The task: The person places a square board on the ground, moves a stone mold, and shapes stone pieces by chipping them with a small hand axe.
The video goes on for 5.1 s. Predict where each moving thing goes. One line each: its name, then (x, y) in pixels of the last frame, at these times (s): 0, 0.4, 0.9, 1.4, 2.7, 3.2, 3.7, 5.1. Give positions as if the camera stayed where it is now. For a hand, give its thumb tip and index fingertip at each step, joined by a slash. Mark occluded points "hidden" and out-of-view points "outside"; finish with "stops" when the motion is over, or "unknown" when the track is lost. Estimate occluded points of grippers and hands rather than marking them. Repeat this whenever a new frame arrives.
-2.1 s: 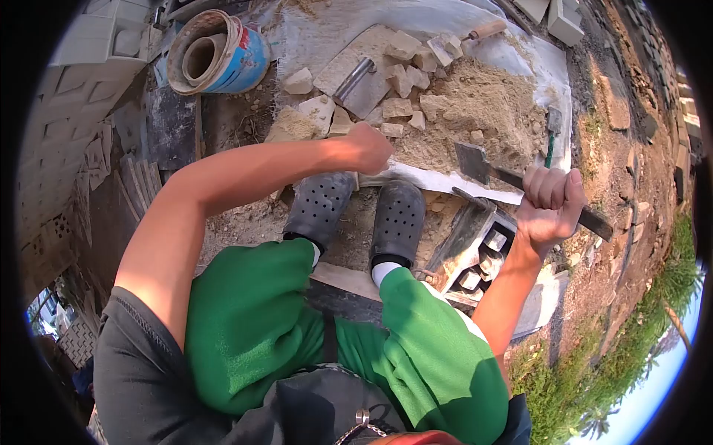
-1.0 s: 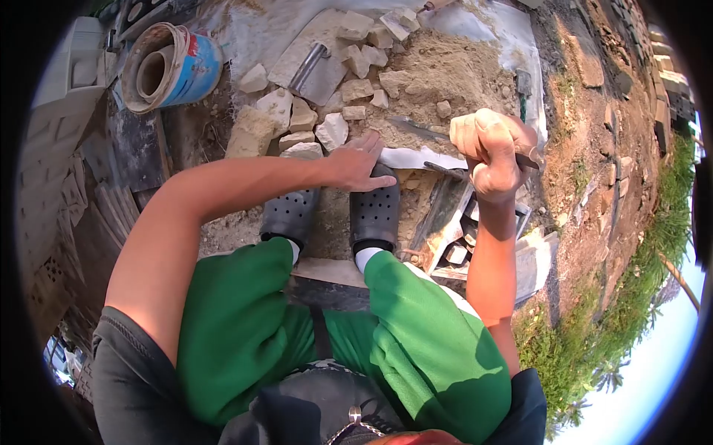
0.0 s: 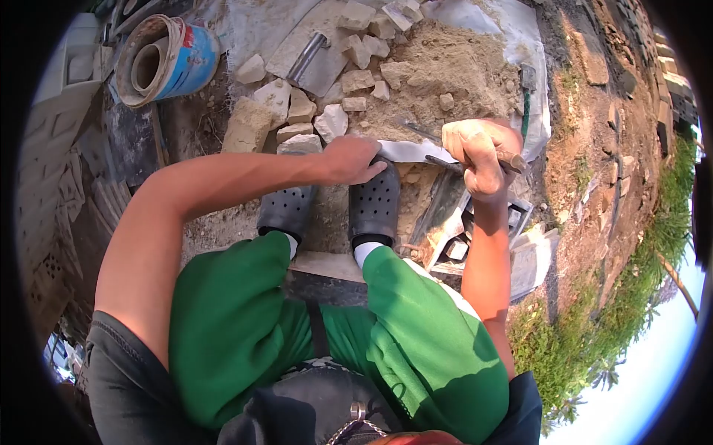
small hand axe: (451, 144) (463, 131) (486, 144) (510, 144) (521, 145) (452, 127) (463, 119) (465, 121)
tan stone chunk: hidden hidden (411, 156) (421, 186) (403, 118) (381, 121) (388, 118) (390, 116)
left hand: (381, 165)/(371, 154) (389, 170)/(390, 161) (393, 179)/(399, 143) (408, 195)/(413, 176) (401, 127)/(393, 109) (381, 126)/(378, 109) (384, 130)/(384, 122) (393, 123)/(391, 114)
right hand: (464, 132)/(464, 153) (499, 113)/(495, 146) (522, 121)/(513, 154) (553, 131)/(540, 159) (586, 136)/(565, 172) (477, 94)/(467, 126) (502, 88)/(490, 119) (497, 93)/(482, 122)

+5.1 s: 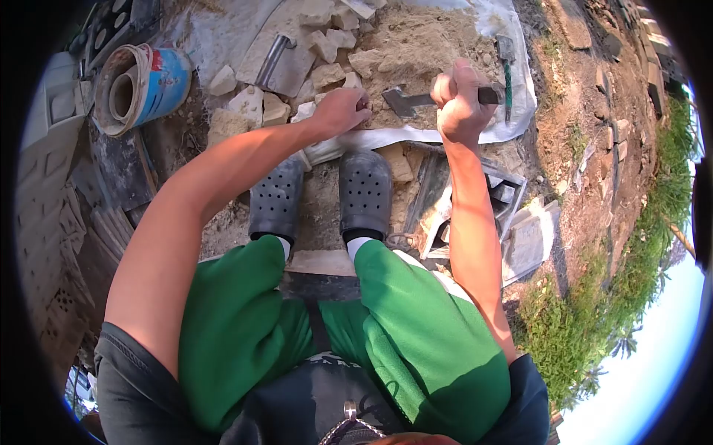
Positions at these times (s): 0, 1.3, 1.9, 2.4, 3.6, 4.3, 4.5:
small hand axe: (431, 99) (408, 106) (414, 106) (419, 96) (452, 101) (431, 98) (403, 102)
small beige stone piece: (353, 81) (353, 81) (353, 81) (363, 77) (374, 105) (355, 105) (361, 106)
left hand: (367, 113)/(365, 103) (359, 116)/(360, 110) (340, 111)/(339, 100) (349, 88)/(353, 82) (368, 115)/(361, 103) (360, 116)/(353, 107) (358, 117)/(350, 105)
right hand: (461, 64)/(450, 97) (435, 72)/(427, 105) (446, 75)/(442, 111) (437, 63)/(434, 95) (514, 62)/(500, 110) (478, 55)/(460, 99) (417, 65)/(413, 98)

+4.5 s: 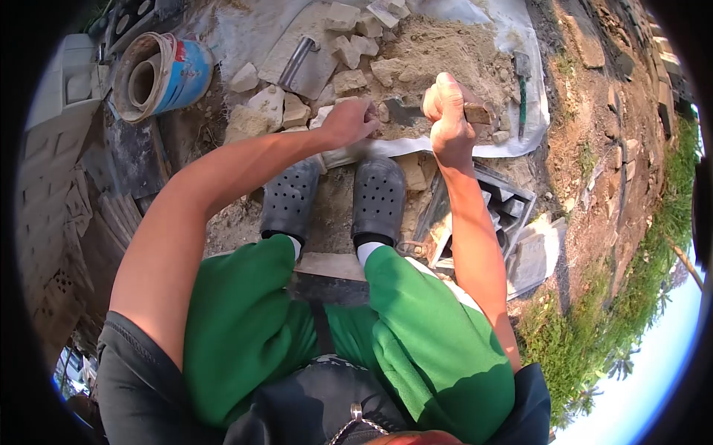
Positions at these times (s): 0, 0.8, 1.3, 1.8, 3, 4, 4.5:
small hand axe: (427, 112) (424, 113) (415, 113) (422, 111) (465, 117) (435, 111) (427, 111)
right hand: (442, 78)/(436, 110) (467, 72)/(458, 115) (456, 73)/(449, 112) (461, 72)/(454, 108) (542, 87)/(517, 131) (461, 78)/(451, 112) (449, 76)/(446, 110)

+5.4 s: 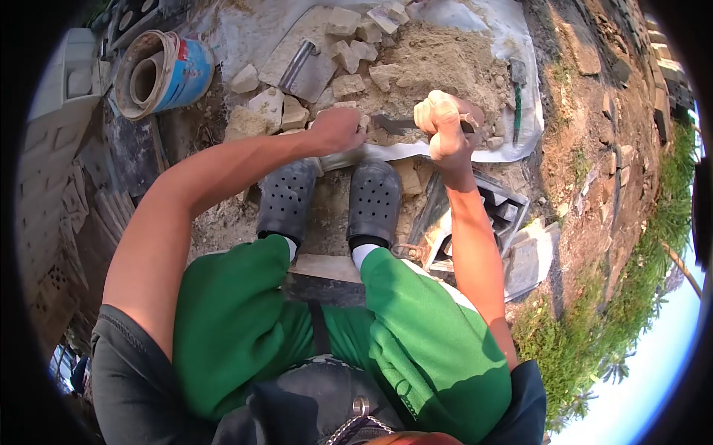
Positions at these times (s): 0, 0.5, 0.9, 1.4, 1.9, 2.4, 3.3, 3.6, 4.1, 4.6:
small hand axe: (419, 123) (417, 123) (415, 124) (419, 124) (480, 136) (493, 151) (496, 154) (473, 155) (437, 140) (412, 134)
small beige stone piece: (364, 121) (364, 123) (365, 126) (366, 125) (371, 121) (386, 105) stops
left hand: (361, 132)/(350, 128) (360, 134)/(346, 133) (363, 140)/(351, 133) (365, 142)/(354, 133) (372, 147)/(363, 132) (396, 139)/(400, 126) (371, 132)/(371, 126) (367, 139)/(362, 133) (367, 145)/(360, 136) (366, 145)/(354, 136)
right hand: (439, 97)/(436, 125) (432, 93)/(433, 122) (431, 91)/(428, 120) (439, 91)/(436, 123) (526, 119)/(512, 152) (538, 136)/(526, 167) (542, 140)/(530, 173) (516, 139)/(498, 172) (463, 129)/(458, 158) (426, 120)/(426, 144)

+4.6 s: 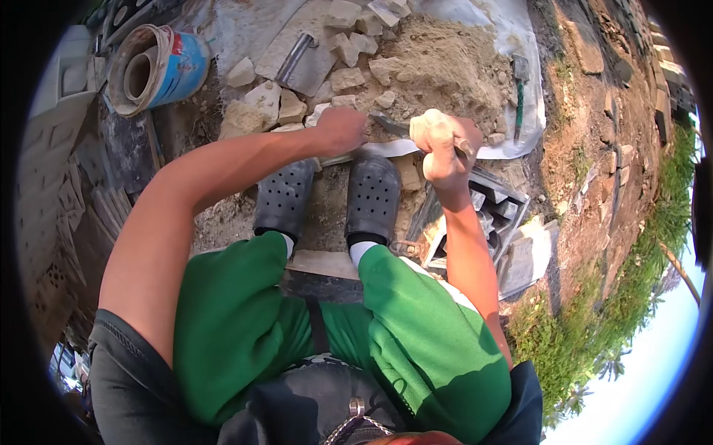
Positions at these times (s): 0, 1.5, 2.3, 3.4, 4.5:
small hand axe: (414, 132) (442, 121) (425, 106) (452, 106) (425, 115)
left hand: (365, 141)/(353, 131) (364, 121)/(356, 107) (368, 121)/(362, 104) (362, 121)/(360, 100) (363, 123)/(351, 111)
right hand: (429, 118)/(429, 142) (484, 85)/(470, 124) (463, 67)/(450, 100) (506, 71)/(494, 115) (462, 76)/(454, 115)

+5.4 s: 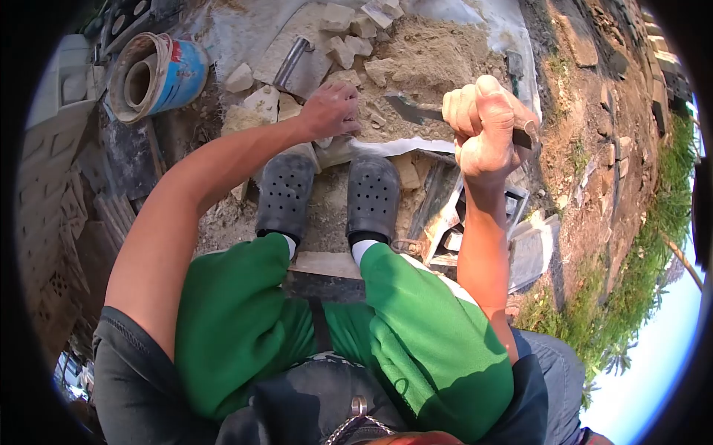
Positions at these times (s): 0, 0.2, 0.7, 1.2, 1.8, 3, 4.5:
small hand axe: (446, 117) (409, 118) (433, 112) (465, 115) (446, 112) (408, 113) (469, 123)
left hand: (356, 126)/(343, 116) (356, 127)/(345, 116) (368, 129)/(367, 122) (371, 115)/(369, 108) (361, 121)/(353, 105) (355, 125)/(346, 105) (377, 145)/(353, 116)
right hand: (489, 84)/(476, 123) (416, 91)/(419, 118) (453, 87)/(445, 116) (515, 84)/(505, 131) (488, 80)/(470, 122) (433, 79)/(420, 113) (485, 91)/(476, 126)

